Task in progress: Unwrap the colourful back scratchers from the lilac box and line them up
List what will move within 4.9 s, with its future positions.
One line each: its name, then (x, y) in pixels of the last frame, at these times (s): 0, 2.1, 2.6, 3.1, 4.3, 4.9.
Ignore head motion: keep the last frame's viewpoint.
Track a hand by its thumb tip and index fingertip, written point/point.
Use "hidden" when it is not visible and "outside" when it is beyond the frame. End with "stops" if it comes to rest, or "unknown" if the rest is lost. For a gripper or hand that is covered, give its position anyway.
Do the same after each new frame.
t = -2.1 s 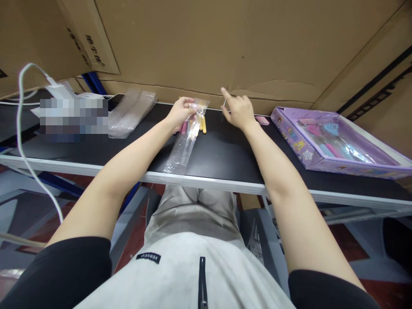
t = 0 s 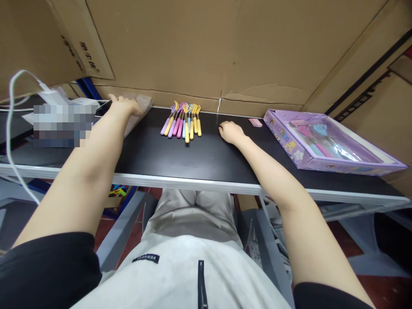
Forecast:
pink back scratcher: (317, 142) (317, 142) (314, 132) hidden (214, 115) (169, 83)
clear plastic sleeve: hidden (311, 138) (314, 131) hidden (227, 113) (251, 103)
pink header card: hidden (297, 122) (308, 120) hidden (268, 109) hidden
left hand: (159, 108)/(141, 100) (189, 126)/(188, 127) (189, 127)/(188, 127) (189, 126)/(189, 127) (196, 118)/(198, 120) (154, 84)/(156, 89)
right hand: (220, 128)/(221, 128) (301, 124)/(314, 140) (312, 135)/(322, 126) unknown

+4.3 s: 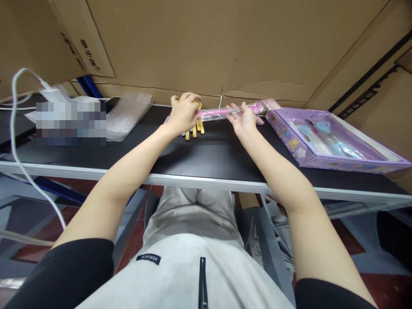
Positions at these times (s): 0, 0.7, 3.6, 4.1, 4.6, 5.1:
pink back scratcher: (216, 112) (170, 80) (176, 117) stops
clear plastic sleeve: (229, 111) (253, 101) (239, 123) (225, 151) (208, 149) (199, 147)
pink header card: (270, 106) hidden (272, 97) (228, 108) (217, 103) (217, 108)
left hand: (197, 116)/(199, 117) (155, 81)/(157, 87) (95, 51)/(96, 33) (222, 113)/(216, 106) (211, 118)/(211, 111) (216, 111)/(209, 106)
right hand: (246, 95)/(241, 101) (289, 106)/(287, 97) (267, 92)/(263, 98) (222, 104)/(234, 104) (213, 105)/(217, 107) (218, 101)/(222, 107)

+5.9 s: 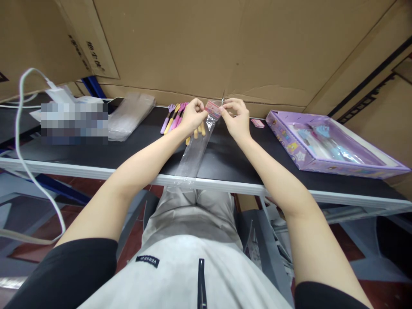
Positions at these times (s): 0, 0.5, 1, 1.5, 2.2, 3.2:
clear plastic sleeve: (196, 146) (190, 135) (190, 136) (190, 137) (190, 137) (218, 105)
pink header card: (213, 108) (240, 117) (257, 122) (256, 122) (256, 121) hidden
left hand: (207, 115)/(201, 109) (192, 112)/(190, 105) (192, 112)/(190, 105) (193, 112)/(192, 106) (195, 112)/(193, 106) (211, 122)/(219, 103)

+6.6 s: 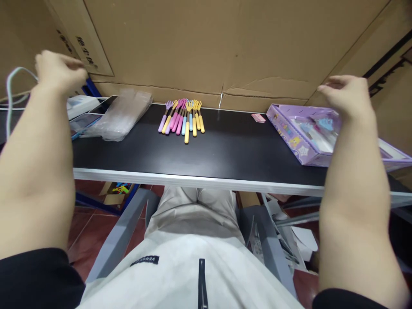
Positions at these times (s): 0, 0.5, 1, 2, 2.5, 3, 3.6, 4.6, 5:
light blue back scratcher: (318, 138) (318, 138) (318, 137) (247, 94) (226, 106) (220, 106) (201, 90) (182, 113) (182, 114)
clear plastic sleeve: (318, 138) (318, 138) (318, 137) (261, 92) (241, 105) (235, 107) (254, 98) (259, 103) (244, 109)
lilac header card: hidden hidden hidden (309, 73) (284, 89) (277, 103) hidden (299, 105) (284, 99)

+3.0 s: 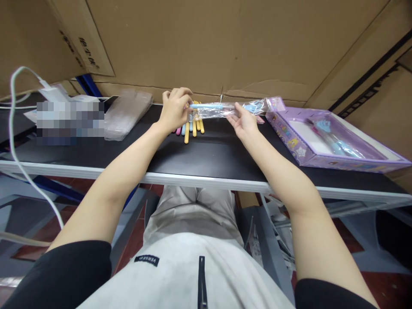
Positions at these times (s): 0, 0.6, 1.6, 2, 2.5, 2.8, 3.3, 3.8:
light blue back scratcher: (220, 107) (202, 92) (183, 114) (182, 115) (183, 108) stops
clear plastic sleeve: (235, 108) (254, 100) (258, 105) (243, 110) (212, 141) (196, 157) (185, 150) (184, 148)
lilac header card: (276, 105) hidden (297, 107) (283, 101) (237, 108) (219, 112) (218, 113) (214, 113)
left hand: (189, 109)/(193, 105) (176, 88)/(174, 84) (185, 121)/(183, 117) (182, 131)/(182, 128) (208, 110)/(206, 109) (214, 127)/(214, 116) (206, 125)/(211, 113) unknown
right hand: (237, 96)/(237, 105) (294, 99)/(286, 99) (292, 100)/(284, 99) (276, 95)/(274, 98) (241, 95)/(232, 104) (222, 101)/(213, 111) (224, 103)/(234, 110) (217, 107)/(219, 112)

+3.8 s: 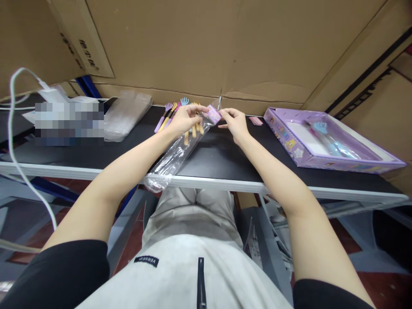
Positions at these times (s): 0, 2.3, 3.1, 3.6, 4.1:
clear plastic sleeve: (183, 149) (180, 142) (179, 142) (179, 138) (183, 132)
lilac header card: (213, 114) (255, 119) stops
right hand: (215, 108)/(218, 114) (255, 122)/(255, 120) (253, 123)/(259, 120) (233, 105)/(236, 89) (205, 107)/(197, 100)

